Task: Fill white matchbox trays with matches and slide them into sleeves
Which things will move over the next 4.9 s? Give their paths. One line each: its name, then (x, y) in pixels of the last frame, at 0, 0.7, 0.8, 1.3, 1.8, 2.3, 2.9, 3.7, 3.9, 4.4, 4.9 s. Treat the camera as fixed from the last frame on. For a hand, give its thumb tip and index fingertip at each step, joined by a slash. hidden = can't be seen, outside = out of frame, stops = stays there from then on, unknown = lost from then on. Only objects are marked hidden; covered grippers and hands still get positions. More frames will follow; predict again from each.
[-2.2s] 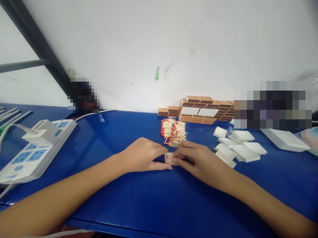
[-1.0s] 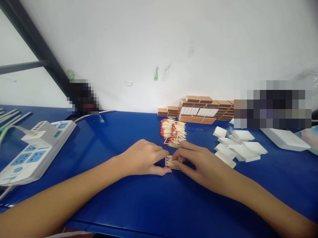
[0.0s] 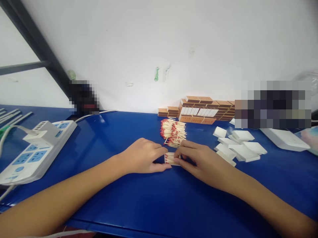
small bunch of red-tipped matches: hidden hidden hidden (179, 145) (181, 145) (172, 158) (172, 158) (171, 158) (171, 158) (170, 158) hidden
right hand: (177, 158)/(176, 161) (195, 133)/(197, 136) (192, 136)/(195, 139) (186, 144)/(190, 149) (190, 146)/(195, 150) (179, 158)/(180, 159) (184, 157)/(184, 160) (178, 159)/(181, 162) (177, 158)/(182, 161) (179, 156)/(179, 159) (173, 164)/(173, 167)

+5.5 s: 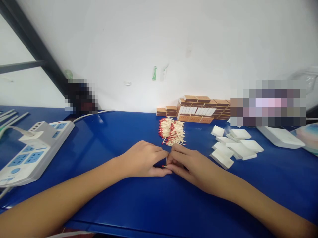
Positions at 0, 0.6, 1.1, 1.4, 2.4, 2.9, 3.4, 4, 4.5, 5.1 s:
white matchbox tray: (167, 162) (170, 161) (170, 163) (170, 162) (174, 160) (173, 159) (172, 157) (174, 160) (170, 152) (169, 152)
left hand: (171, 171)/(161, 161) (170, 170)/(161, 158) (172, 170)/(163, 158) (172, 170)/(163, 158) (171, 168)/(163, 157) (171, 167)/(163, 156) (171, 167)/(163, 155) (172, 167)/(164, 155) (169, 160)/(161, 150) (170, 159)/(161, 150)
right hand: (170, 165)/(171, 169) (175, 160)/(176, 165) (175, 160)/(177, 164) (175, 159)/(177, 164) (180, 148)/(181, 151) (180, 149)/(181, 152) (180, 149)/(181, 152) (180, 146)/(181, 150) (180, 148)/(178, 150) (176, 154)/(176, 156)

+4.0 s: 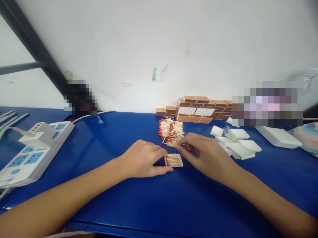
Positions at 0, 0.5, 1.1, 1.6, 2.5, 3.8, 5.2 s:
white matchbox tray: (174, 160) (169, 151) (169, 152) (168, 153) (168, 154) (172, 156) (170, 150)
left hand: (172, 167)/(163, 155) (169, 160)/(160, 150) (170, 159)/(161, 150) (168, 159)/(160, 150) (167, 161)/(159, 152) (170, 165)/(162, 154) (169, 157)/(162, 149)
right hand: (180, 146)/(181, 150) (179, 148)/(178, 150) (176, 154)/(175, 156) (176, 155)/(173, 157) (175, 157)/(172, 159) (182, 144)/(179, 147) (174, 144)/(174, 146)

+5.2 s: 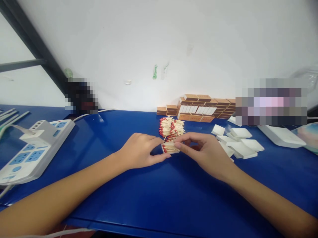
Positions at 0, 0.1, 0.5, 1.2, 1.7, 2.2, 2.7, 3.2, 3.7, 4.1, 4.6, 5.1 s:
white matchbox tray: (170, 148) (169, 149) (169, 151) (169, 155) (170, 155) (170, 155) (170, 155) (170, 153) (170, 154) stops
small bunch of red-tipped matches: hidden hidden hidden (171, 145) (173, 147) (174, 148) (178, 143) (173, 150) (171, 152) (171, 152) (171, 153) hidden
left hand: (169, 156)/(162, 147) (170, 156)/(162, 147) (169, 157)/(161, 150) (167, 162)/(161, 153) (167, 163)/(161, 153) (168, 163)/(160, 154) (168, 162)/(159, 153) (168, 160)/(159, 152) (169, 161)/(159, 153) (169, 161)/(159, 153) stops
right hand: (175, 143)/(175, 144) (174, 144)/(174, 146) (176, 149)/(175, 152) (173, 145)/(174, 147) (178, 147)/(182, 150) (181, 148)/(185, 152) (186, 143)/(189, 146) (180, 148)/(181, 150) (181, 150)/(180, 148) (180, 150)/(180, 154) (179, 152)/(179, 153) (176, 153)/(177, 156)

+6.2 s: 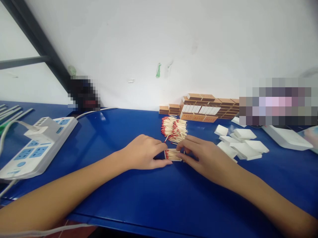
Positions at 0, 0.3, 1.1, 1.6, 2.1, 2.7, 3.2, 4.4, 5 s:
white matchbox tray: (173, 155) (173, 155) (173, 155) (172, 156) (173, 155) (173, 154) (171, 146) (174, 155) (174, 157)
left hand: (172, 163)/(162, 153) (172, 163)/(163, 153) (172, 164)/(163, 153) (172, 164)/(164, 153) (173, 164)/(164, 153) (171, 162)/(164, 151) (170, 154)/(161, 146) (172, 163)/(165, 153) (172, 164)/(165, 154)
right hand: (179, 153)/(179, 153) (180, 153)/(180, 156) (179, 152)/(180, 155) (178, 154)/(177, 156) (179, 153)/(176, 154) (186, 147)/(184, 150) (182, 153)/(194, 158) (184, 145)/(184, 148) (177, 143)/(177, 144)

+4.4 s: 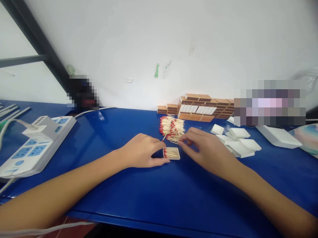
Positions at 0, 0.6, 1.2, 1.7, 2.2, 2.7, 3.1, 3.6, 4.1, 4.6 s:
small bunch of red-tipped matches: hidden (172, 141) (173, 142) (176, 144) (174, 146) (173, 141) (175, 139) (175, 139) (169, 149) hidden
right hand: (180, 143)/(181, 147) (175, 142)/(174, 143) (179, 142)/(182, 145) (184, 145)/(189, 148) (182, 145)/(184, 149) (180, 143)/(181, 144) (181, 142)/(183, 144) (182, 140)/(184, 143) (175, 150)/(176, 153) (173, 143)/(171, 142)

